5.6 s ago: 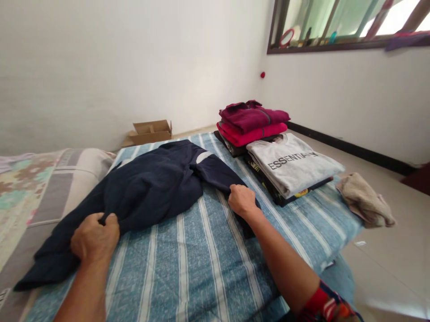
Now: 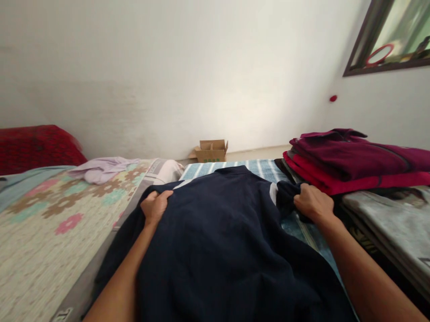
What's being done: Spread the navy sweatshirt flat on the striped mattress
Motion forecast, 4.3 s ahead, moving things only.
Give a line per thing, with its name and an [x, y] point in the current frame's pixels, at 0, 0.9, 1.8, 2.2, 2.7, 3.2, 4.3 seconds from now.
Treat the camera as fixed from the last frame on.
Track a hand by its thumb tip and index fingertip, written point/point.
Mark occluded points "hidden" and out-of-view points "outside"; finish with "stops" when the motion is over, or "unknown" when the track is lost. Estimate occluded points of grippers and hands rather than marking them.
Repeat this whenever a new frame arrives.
navy sweatshirt with white stripes: [222, 237] [215, 229] [225, 229] [232, 240] [230, 248] [229, 247] [233, 254]
left hand: [173, 191]/[167, 199] [167, 193]/[160, 200] [166, 216]/[162, 210] [158, 259]/[172, 244] [160, 286]/[168, 243] outside/[149, 312] outside
right hand: [300, 197]/[299, 194] [259, 182]/[262, 181] [258, 189]/[260, 188] [300, 227]/[302, 223] [312, 282]/[308, 274] outside/[322, 277] outside

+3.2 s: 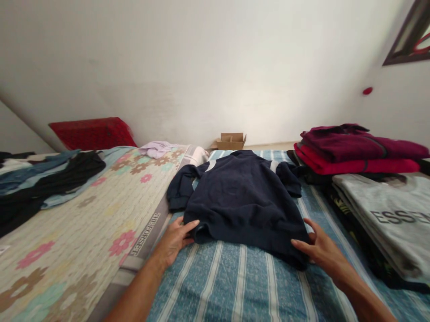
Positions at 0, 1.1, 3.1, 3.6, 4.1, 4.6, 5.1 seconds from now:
navy sweatshirt with white stripes: [241, 192] [242, 197] [237, 197] [239, 195] [243, 194] [251, 198] [254, 199]
left hand: [201, 222]/[196, 217] [202, 235]/[199, 223] [212, 162]/[211, 160] [224, 165]/[224, 165] [254, 162]/[256, 162] [260, 162]/[262, 159] [268, 161]/[268, 159]
right hand: [292, 237]/[299, 220] [261, 254]/[252, 246] unknown

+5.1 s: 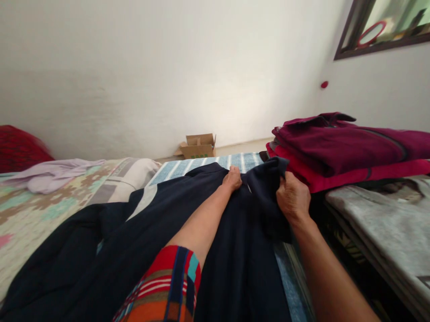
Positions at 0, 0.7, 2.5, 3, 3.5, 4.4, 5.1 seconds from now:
navy sweatshirt with white stripes: [222, 246] [208, 257] [211, 246] [202, 270] [197, 267] [202, 245] [204, 248]
left hand: [239, 175]/[239, 172] [241, 197]/[239, 195] [182, 208]/[181, 201] [167, 292]/[169, 260] [163, 296]/[166, 262] [206, 175]/[207, 172] [206, 194]/[212, 194]
right hand: [285, 178]/[282, 178] [283, 195]/[289, 189] unknown

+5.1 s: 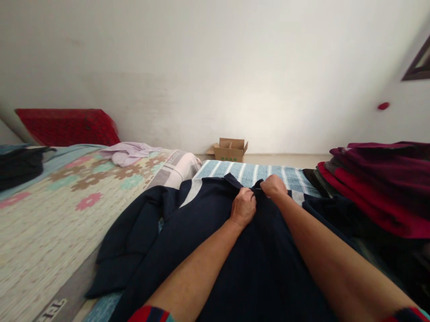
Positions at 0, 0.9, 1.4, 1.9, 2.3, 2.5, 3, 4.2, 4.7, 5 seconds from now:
left hand: [253, 196]/[258, 198] [252, 190]/[255, 183] [250, 193]/[253, 190] [251, 200]/[256, 198] [254, 194]/[256, 191] [250, 191]/[246, 193] [252, 189]/[246, 191] [256, 185]/[248, 196] [257, 189]/[245, 193] [256, 191]/[247, 194]
right hand: [259, 182]/[261, 185] [271, 186]/[270, 184] [272, 188]/[271, 183] unknown

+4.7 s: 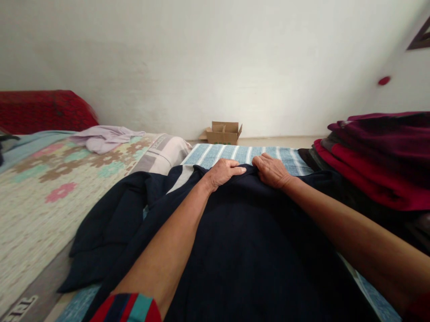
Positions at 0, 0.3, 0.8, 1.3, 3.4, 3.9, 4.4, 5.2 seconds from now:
left hand: [247, 170]/[234, 176] [246, 173]/[236, 176] [246, 177]/[243, 179] [246, 180]/[245, 180] [256, 176]/[252, 182] [255, 176]/[254, 181] [252, 175]/[249, 173] [249, 171]/[242, 177]
right hand: [261, 169]/[256, 167] [263, 171]/[256, 167] [267, 169]/[249, 169] [270, 177]/[253, 182] [268, 161]/[254, 166] [266, 166]/[249, 166] [268, 171]/[267, 173] [263, 173]/[263, 172]

